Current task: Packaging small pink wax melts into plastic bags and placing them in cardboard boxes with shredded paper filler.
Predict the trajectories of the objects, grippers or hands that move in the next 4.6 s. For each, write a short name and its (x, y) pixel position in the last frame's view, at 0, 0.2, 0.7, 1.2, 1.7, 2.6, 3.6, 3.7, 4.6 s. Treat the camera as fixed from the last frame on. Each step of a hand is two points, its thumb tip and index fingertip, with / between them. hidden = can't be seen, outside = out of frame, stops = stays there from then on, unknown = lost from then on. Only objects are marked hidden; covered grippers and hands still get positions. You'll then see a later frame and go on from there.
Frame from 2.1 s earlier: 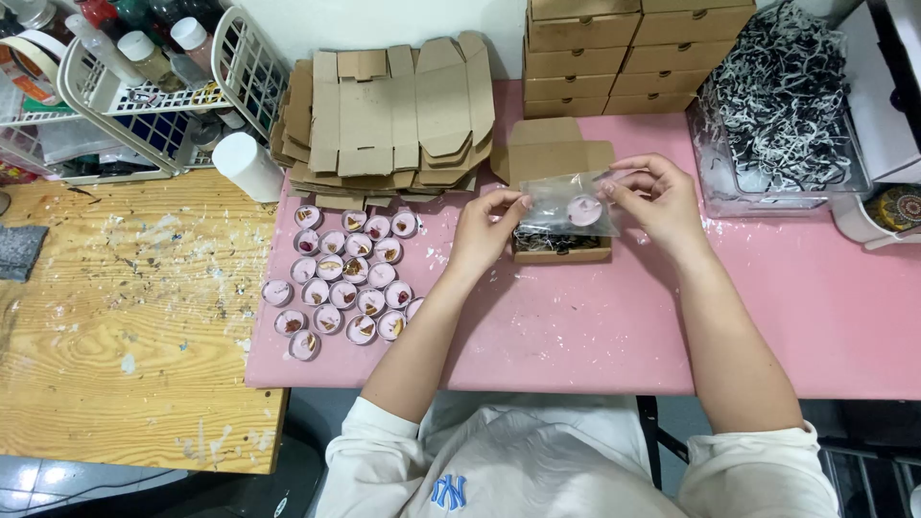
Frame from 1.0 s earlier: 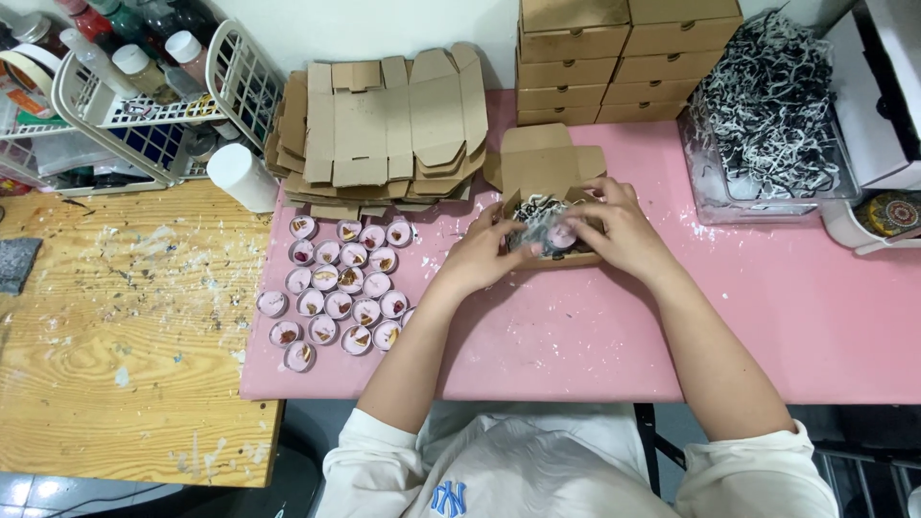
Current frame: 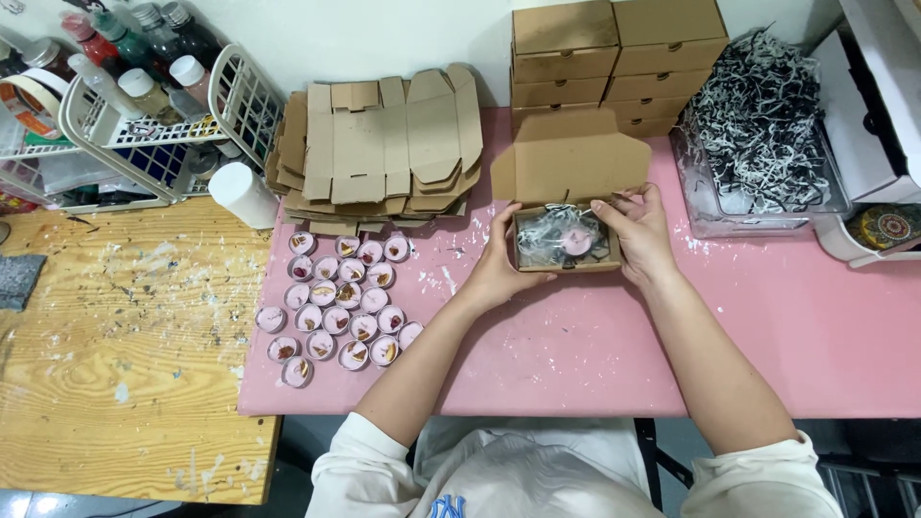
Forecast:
clear plastic bag with pink wax melt: (563, 237) (562, 234) (546, 229) (545, 232) (545, 237) hidden hidden hidden hidden
small brown cardboard box: (567, 230) (567, 229) (556, 226) (552, 229) (551, 228) (548, 230) (561, 193) (570, 185) (681, 3)
left hand: (554, 278)/(517, 201) (554, 272)/(489, 189) (543, 265)/(499, 192) (543, 266)/(497, 200) (544, 264)/(495, 197) (521, 233)/(514, 214) (527, 228)/(512, 187) (528, 228)/(520, 189) (618, 27)/outside
right hand: (599, 204)/(622, 187) (598, 202)/(617, 171) (575, 239)/(591, 179) (588, 221)/(593, 193) (591, 209)/(581, 205) (579, 239)/(569, 217) (602, 195)/(616, 171) (616, 183)/(621, 173) outside

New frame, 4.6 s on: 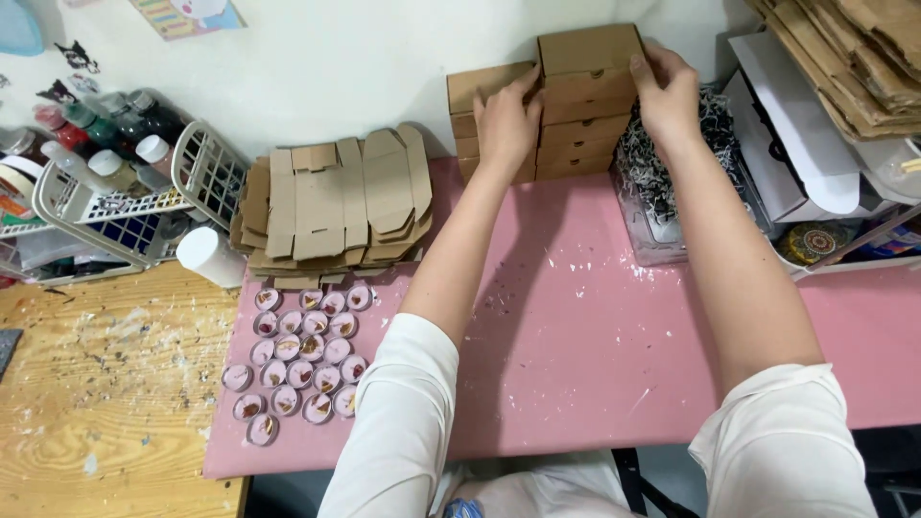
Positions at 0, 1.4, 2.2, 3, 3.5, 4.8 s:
foldable brown cardboard box blank: (341, 194) (346, 190) (445, 217) (519, 241) (525, 242) (527, 249)
left hand: (540, 91)/(539, 62) (404, 219)/(395, 208) (492, 239)/(492, 226) (476, 274)/(446, 232) (440, 265)/(452, 233) (489, 342)/(473, 245)
right hand: (635, 58)/(635, 43) (418, 281)/(402, 238) (468, 254)/(495, 225) (571, 242)/(565, 232) (591, 256)/(589, 208) (593, 256)/(581, 212)

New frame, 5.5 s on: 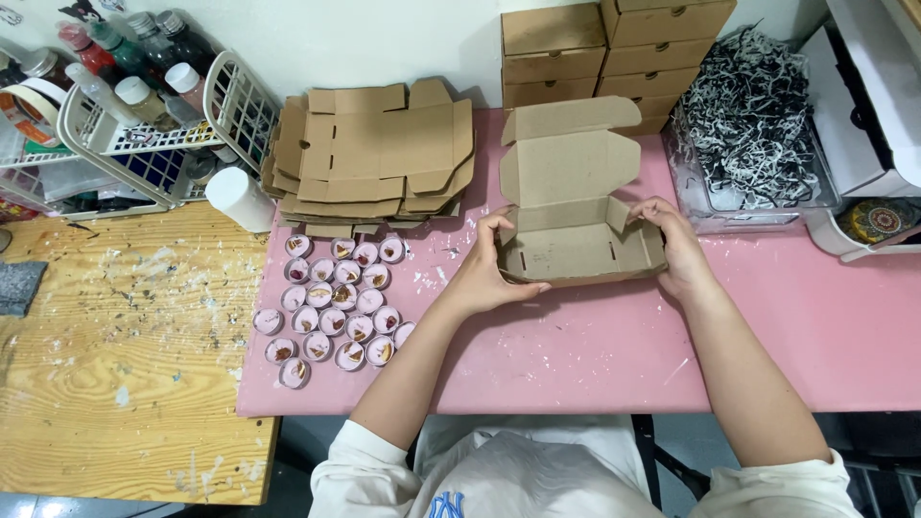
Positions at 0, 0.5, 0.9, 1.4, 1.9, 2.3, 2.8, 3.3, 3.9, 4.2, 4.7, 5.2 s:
foldable brown cardboard box blank: (576, 216) (580, 228) (579, 229) (575, 227) (580, 240) (598, 254) (615, 264) (546, 241) (545, 233) (549, 241) (541, 233) (556, 237)
left hand: (544, 290)/(509, 224) (546, 284)/(504, 206) (547, 291)/(506, 207) (553, 291)/(525, 207) (565, 294)/(525, 217) (580, 299)/(547, 233) (584, 308)/(562, 238) (507, 231)/(505, 216) (515, 237)/(504, 217) (520, 243)/(509, 221) (524, 267)/(525, 259) (529, 272)/(524, 229)
right hand: (646, 212)/(635, 212) (654, 217)/(634, 193) (649, 239)/(637, 190) (628, 246)/(637, 192) (612, 245)/(618, 204) (620, 244)/(620, 231) (608, 253)/(620, 218) (617, 223)/(623, 190) (590, 252)/(584, 228) (591, 246)/(588, 217) (570, 293)/(551, 265) (576, 271)/(572, 259)

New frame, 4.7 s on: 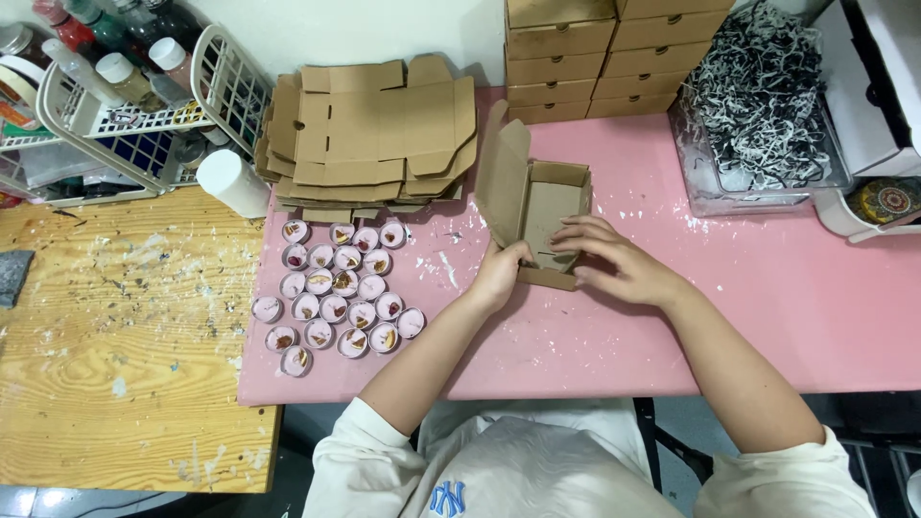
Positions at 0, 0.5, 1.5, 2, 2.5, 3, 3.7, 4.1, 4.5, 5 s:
foldable brown cardboard box blank: (544, 216) (561, 220) (560, 211) (569, 203) (574, 204) (580, 198) (568, 206) (555, 217) (545, 221) (569, 206)
left hand: (526, 250)/(527, 242) (532, 256)/(526, 212) (556, 247)/(543, 245) (555, 262)/(539, 248) (546, 249)/(535, 218) (544, 252)/(534, 210) (523, 217)/(525, 222) (502, 204)/(510, 198) (485, 196)/(441, 183) (525, 231)/(507, 189)
right hand: (575, 278)/(555, 249) (581, 255)/(577, 243) (578, 254)/(580, 243) (579, 225)/(582, 221) (589, 247)/(591, 221) (566, 258)/(567, 252) (546, 266)/(547, 247) (604, 219)/(633, 173) (579, 247)/(584, 200) (601, 226)/(621, 189)

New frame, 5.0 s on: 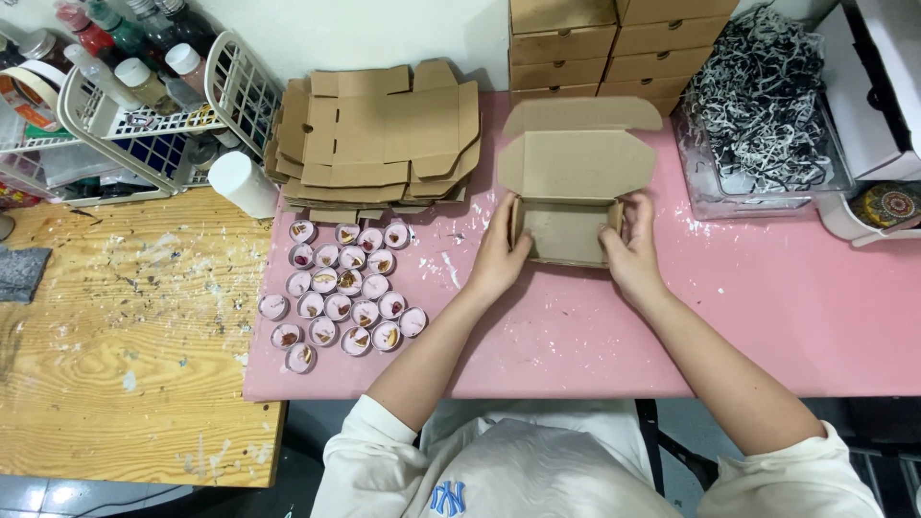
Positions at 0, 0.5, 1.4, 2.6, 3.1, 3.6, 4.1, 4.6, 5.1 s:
foldable brown cardboard box blank: (568, 209) (571, 208) (599, 196) (599, 196) (599, 196) (570, 216) stops
clump of black and white shredded paper: hidden hidden (751, 128) (595, 98) (546, 104) (553, 183) (573, 229) stops
left hand: (527, 234)/(509, 192) (528, 222)/(505, 186) (740, 162)/(757, 85) (581, 94)/(587, 83) (542, 101)/(545, 95) (543, 182)/(540, 148) (551, 253)/(554, 243) (565, 262)/(550, 255) (562, 258)/(547, 252)
right hand: (603, 230)/(622, 192) (686, 182)/(725, 138) (746, 144)/(787, 103) (809, 122)/(797, 116) (685, 151)/(755, 86) (586, 248)/(598, 216) (579, 253)/(582, 214) (643, 184)/(642, 170) (625, 195)/(618, 190)

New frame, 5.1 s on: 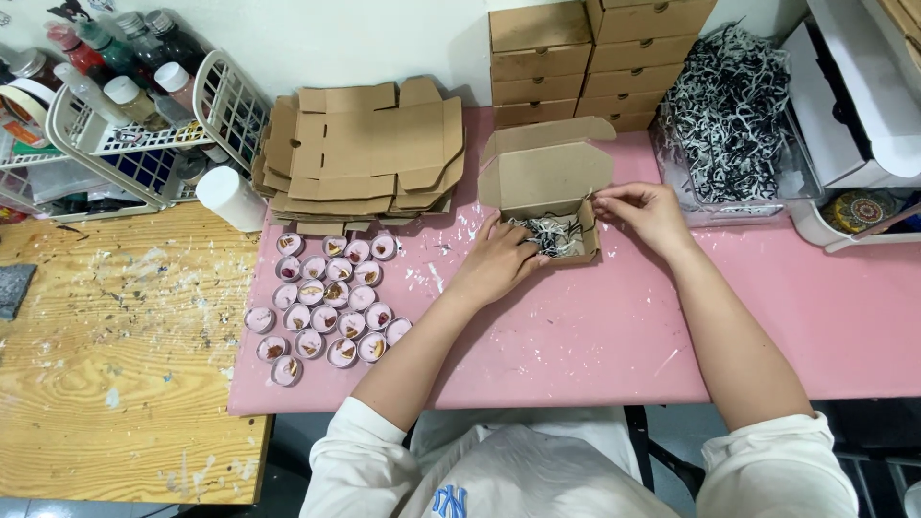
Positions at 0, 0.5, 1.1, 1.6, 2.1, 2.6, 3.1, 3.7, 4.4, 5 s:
empty clear plastic bag: hidden hidden hidden hidden hidden (709, 165) (704, 167) (557, 298) (527, 267) (530, 285)
left hand: (546, 261)/(532, 255) (546, 263)/(533, 254) (557, 266)/(557, 241) (559, 268)/(555, 246) (555, 269)/(547, 255) (556, 267)/(560, 228) (556, 268)/(555, 236) (539, 251)/(546, 196) (525, 244)/(511, 218) (531, 256)/(533, 234)
right hand: (606, 200)/(599, 195) (599, 198)/(592, 196) (761, 109)/(749, 92) (705, 174)/(694, 164) (700, 182)/(699, 170) (701, 178)/(736, 126) (706, 155)/(711, 149) (560, 250)/(557, 252) (555, 247)/(554, 222) (551, 269)/(551, 255)

